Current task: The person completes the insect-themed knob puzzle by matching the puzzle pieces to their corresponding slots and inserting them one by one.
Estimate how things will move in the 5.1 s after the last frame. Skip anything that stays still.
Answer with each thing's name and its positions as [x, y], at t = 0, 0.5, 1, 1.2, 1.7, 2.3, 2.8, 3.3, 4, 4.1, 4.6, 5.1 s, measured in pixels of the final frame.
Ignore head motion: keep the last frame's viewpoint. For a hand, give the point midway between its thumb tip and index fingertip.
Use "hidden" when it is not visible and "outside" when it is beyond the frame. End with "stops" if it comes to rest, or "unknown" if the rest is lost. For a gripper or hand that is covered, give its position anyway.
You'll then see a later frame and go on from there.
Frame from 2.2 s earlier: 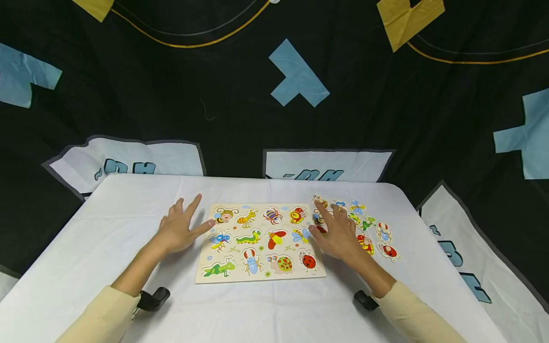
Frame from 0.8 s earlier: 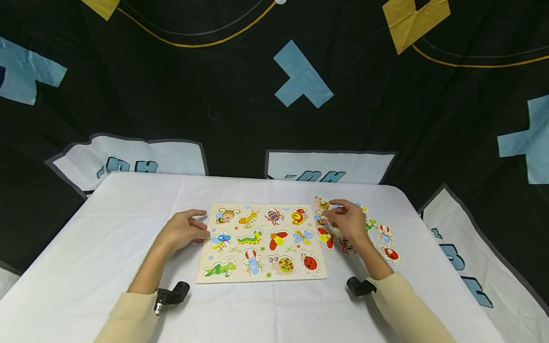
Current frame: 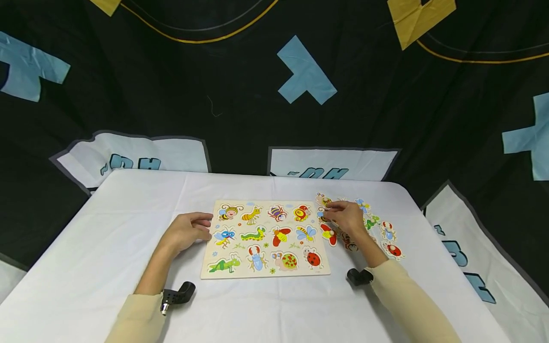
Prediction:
bee puzzle piece: [325, 214] [324, 214] [324, 214] [325, 215] [325, 214] [324, 214] [319, 211] [302, 210] [279, 207] [275, 207] [259, 208] [243, 210]
right hand: [319, 209] [319, 213] [318, 214] [319, 215] [319, 214] [319, 213] [315, 210] [298, 208] [275, 205] [271, 205] [254, 207] [239, 210]

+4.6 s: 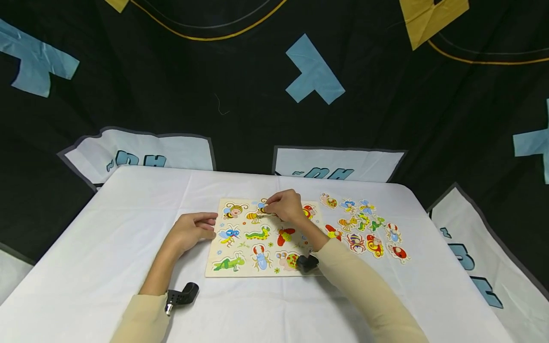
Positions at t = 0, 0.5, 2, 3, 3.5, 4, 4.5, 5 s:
bee puzzle piece: [264, 207] [248, 209] [230, 211] stops
right hand: [259, 206] [244, 209] [226, 210] [227, 210] [239, 209] [248, 206] [261, 203] [282, 205]

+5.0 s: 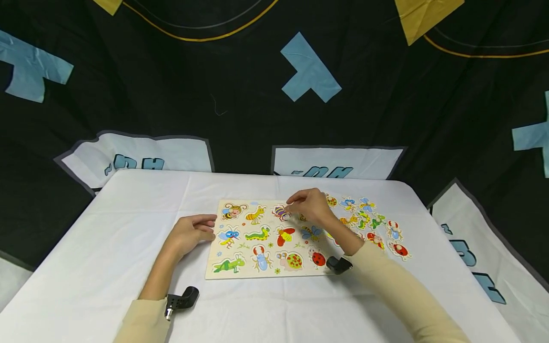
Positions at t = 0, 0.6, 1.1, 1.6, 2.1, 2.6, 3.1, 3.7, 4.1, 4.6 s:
orange ant puzzle piece: [349, 222] [349, 222] [349, 222] [349, 222] [349, 222] [347, 221] [347, 221] [346, 221] [342, 219] [332, 215]
right hand: [281, 205] [307, 207] [326, 206] [337, 210] [339, 216] [339, 218] [339, 218] [338, 217] [335, 215] [325, 212]

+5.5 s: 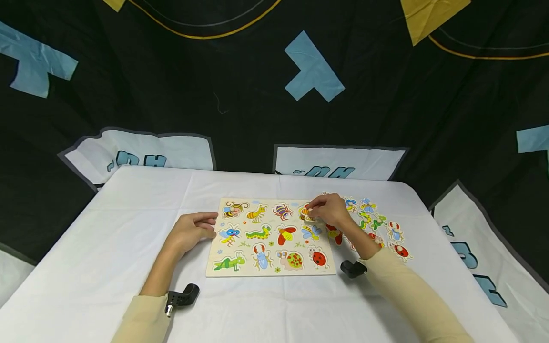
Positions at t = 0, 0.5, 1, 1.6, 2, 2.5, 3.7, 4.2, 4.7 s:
orange ant puzzle piece: [309, 212] [291, 212] [275, 213] [261, 212] [256, 212] stops
right hand: [302, 210] [285, 212] [269, 212] [254, 211] [250, 210] [248, 211] [247, 213] [247, 213] [253, 210]

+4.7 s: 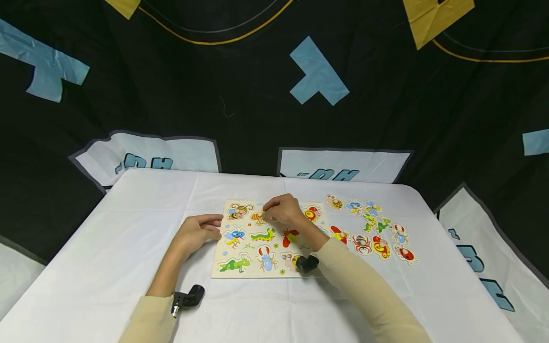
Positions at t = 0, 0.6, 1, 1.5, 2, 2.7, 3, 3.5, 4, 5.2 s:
right hand: [257, 212] [273, 208] [286, 206] [299, 205] [316, 211] [338, 223] [344, 229] [350, 238] stops

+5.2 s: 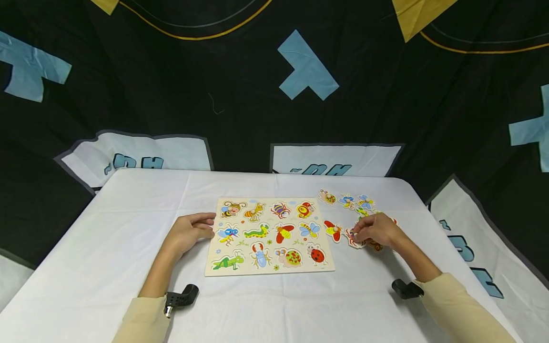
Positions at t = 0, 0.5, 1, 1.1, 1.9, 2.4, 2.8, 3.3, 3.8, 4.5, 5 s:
spider puzzle piece: [355, 237] [353, 232] [343, 223] [341, 222] [317, 216] [301, 212] [289, 210] [280, 209] stops
right hand: [346, 234] [344, 230] [334, 222] [331, 221] [310, 214] [294, 210] [282, 207] [274, 206] stops

